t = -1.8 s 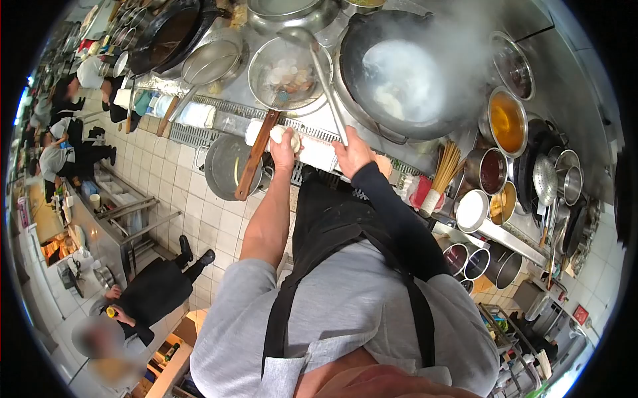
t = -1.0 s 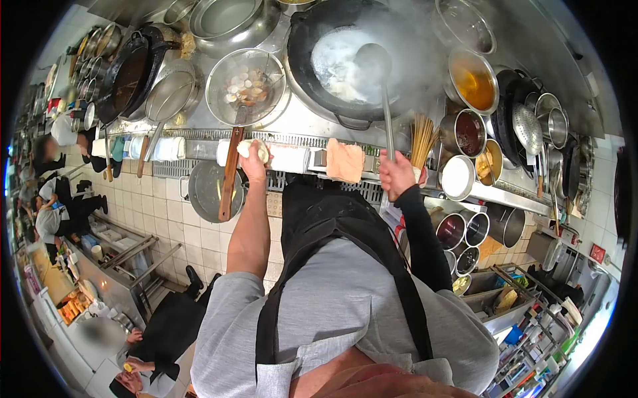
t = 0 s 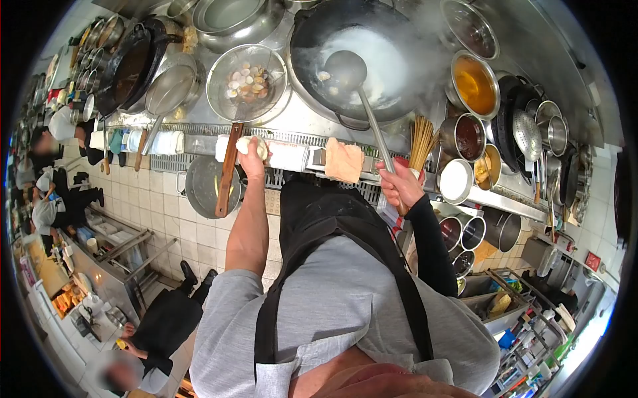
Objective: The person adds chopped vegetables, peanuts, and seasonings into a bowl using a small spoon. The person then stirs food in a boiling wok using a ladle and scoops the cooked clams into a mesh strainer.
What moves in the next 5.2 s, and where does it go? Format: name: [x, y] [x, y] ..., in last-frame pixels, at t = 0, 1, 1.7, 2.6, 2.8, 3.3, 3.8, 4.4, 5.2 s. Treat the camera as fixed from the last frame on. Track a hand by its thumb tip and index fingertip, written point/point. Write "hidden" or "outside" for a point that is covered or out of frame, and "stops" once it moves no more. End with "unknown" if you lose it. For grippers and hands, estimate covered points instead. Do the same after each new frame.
long metal ladle: [368, 109] [382, 114] [326, 98] [371, 63] [394, 84] [377, 95] [370, 93] [382, 110] [372, 89]
right hand: [383, 172]/[378, 169] [394, 164]/[388, 165] [361, 151]/[345, 153] [370, 130]/[381, 116] [389, 139]/[395, 132] [381, 149]/[376, 144] [373, 156]/[374, 149] [391, 168]/[384, 163] [369, 147]/[370, 142]

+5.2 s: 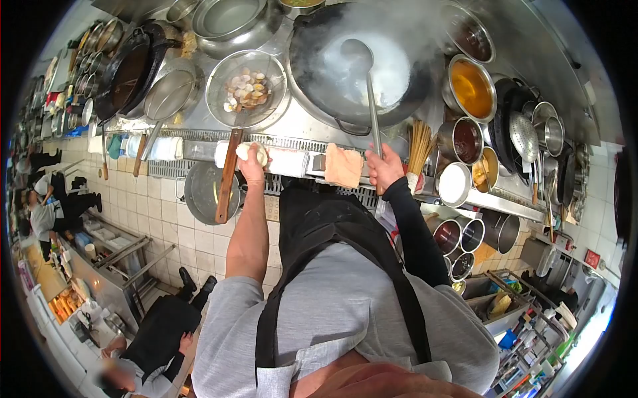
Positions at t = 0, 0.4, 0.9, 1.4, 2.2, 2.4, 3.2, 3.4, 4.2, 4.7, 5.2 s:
long metal ladle: [371, 95] [361, 103] [389, 105] [402, 92] [364, 107] [362, 112] [364, 104] [351, 109] [277, 98] [394, 93] [377, 103]
right hand: [369, 152]/[370, 147] [373, 155]/[367, 151] [381, 158]/[388, 151] [389, 146]/[392, 142] [376, 158]/[367, 153] [373, 166]/[365, 161] [368, 151]/[364, 149] [375, 151]/[360, 150] [293, 146]/[297, 142] [391, 145]/[394, 138] [383, 157]/[378, 151]

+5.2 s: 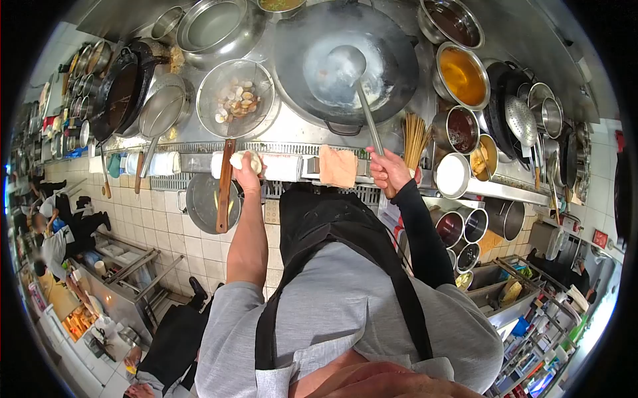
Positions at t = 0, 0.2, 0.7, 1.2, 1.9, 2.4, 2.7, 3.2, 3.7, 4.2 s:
long metal ladle: [364, 101] [359, 101] [357, 102] [353, 102] [357, 122] [285, 114] [265, 109] [369, 86] [375, 97] [352, 112]
right hand: [374, 155]/[369, 150] [369, 156]/[366, 152] [362, 160]/[362, 154] [366, 152]/[363, 148] [377, 174]/[366, 173] [332, 157]/[314, 162] [284, 147]/[284, 147] [370, 146]/[378, 133] [373, 158]/[374, 152] [365, 169]/[360, 164]

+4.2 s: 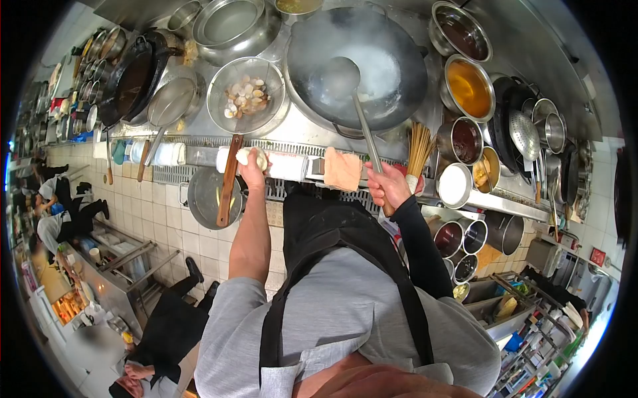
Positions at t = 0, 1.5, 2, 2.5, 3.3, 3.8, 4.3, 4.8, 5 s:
long metal ladle: [361, 114] [317, 23] [243, 19] [225, 33] [431, 80] [398, 143] [460, 107] [422, 160] [403, 163]
folded white cloth: [251, 157] [252, 158] [252, 157] [253, 160] [263, 176] [326, 165] [342, 124] [308, 154] [284, 167]
large black wok: [357, 70] [357, 70] [357, 70] [357, 70] [357, 70] [357, 70] [362, 66] [349, 93] [326, 108]
left hand: [254, 148]/[258, 151] [253, 150]/[255, 151] [255, 149]/[254, 151] [258, 151]/[256, 153] [267, 166]/[273, 167] [316, 143]/[331, 155] [355, 125]/[352, 127] [320, 156]/[321, 152] [293, 166]/[295, 165]
right hand: [370, 171]/[366, 166] [335, 58]/[335, 57] [251, 56]/[257, 55] [241, 39]/[236, 45] [427, 115]/[427, 122] [405, 201]/[401, 193] [427, 198]/[439, 180] [392, 242]/[405, 225] [377, 250]/[391, 233]

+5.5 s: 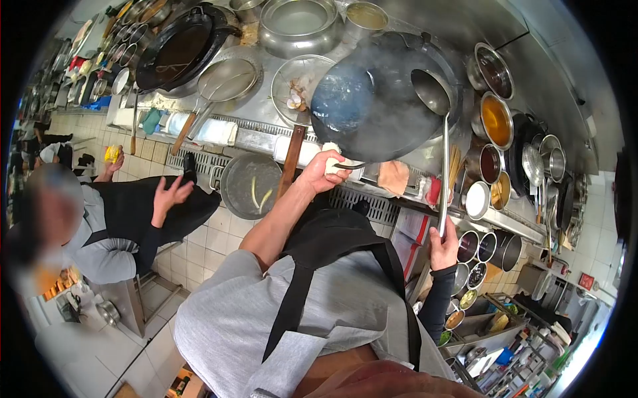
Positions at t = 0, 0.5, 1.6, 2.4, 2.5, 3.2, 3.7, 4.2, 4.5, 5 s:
long metal ladle: [445, 144] [434, 109] [424, 59] outside [335, 6] [315, 33] [327, 69] [323, 102] [333, 112] [336, 109]
folded white cloth: [334, 159] [333, 152] [398, 134] [295, 177] [279, 177] [287, 166] [286, 153] stops
large black wok: [377, 104] [371, 82] [420, 86] [411, 85] stops
left hand: [341, 158]/[349, 164] [340, 149]/[351, 158] [409, 133]/[408, 137] [308, 174]/[308, 168] [291, 174]/[289, 170] [287, 159]/[296, 163] [289, 146]/[296, 152] stops
right hand: [433, 230]/[442, 215] [453, 212]/[463, 191] [419, 122]/[417, 120] [350, 19]/[336, 19] [347, 38]/[333, 37] [330, 45]/[322, 49] [357, 90]/[344, 95] [360, 169]/[361, 153] [359, 172]/[362, 162] [368, 164]/[364, 159]

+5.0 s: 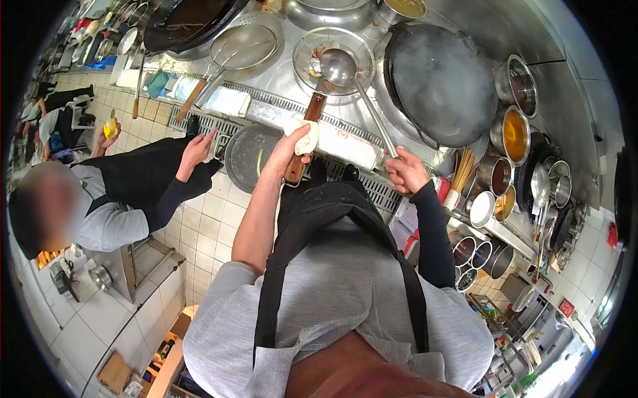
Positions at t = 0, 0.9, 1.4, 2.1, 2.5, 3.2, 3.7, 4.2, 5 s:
long metal ladle: [365, 99] [338, 76] [339, 90] [330, 87] [337, 89] [350, 83] [341, 77] [341, 77] [353, 83]
folded white cloth: [302, 135] [305, 138] [304, 139] [304, 140] [305, 140] stops
left hand: [307, 125]/[314, 134] [309, 129]/[316, 138] [309, 130]/[317, 138] [310, 131]/[317, 141] [310, 132]/[317, 138] [315, 141]/[320, 143] [318, 136]/[322, 141] [316, 137]/[320, 139] [313, 135]/[321, 140]
right hand: [388, 162]/[384, 155] [371, 156]/[375, 142] [388, 162]/[389, 146] [377, 160]/[379, 143] [380, 170]/[382, 154] [362, 153]/[371, 137] [323, 81]/[324, 80] [371, 42]/[371, 39] [366, 156]/[372, 152]

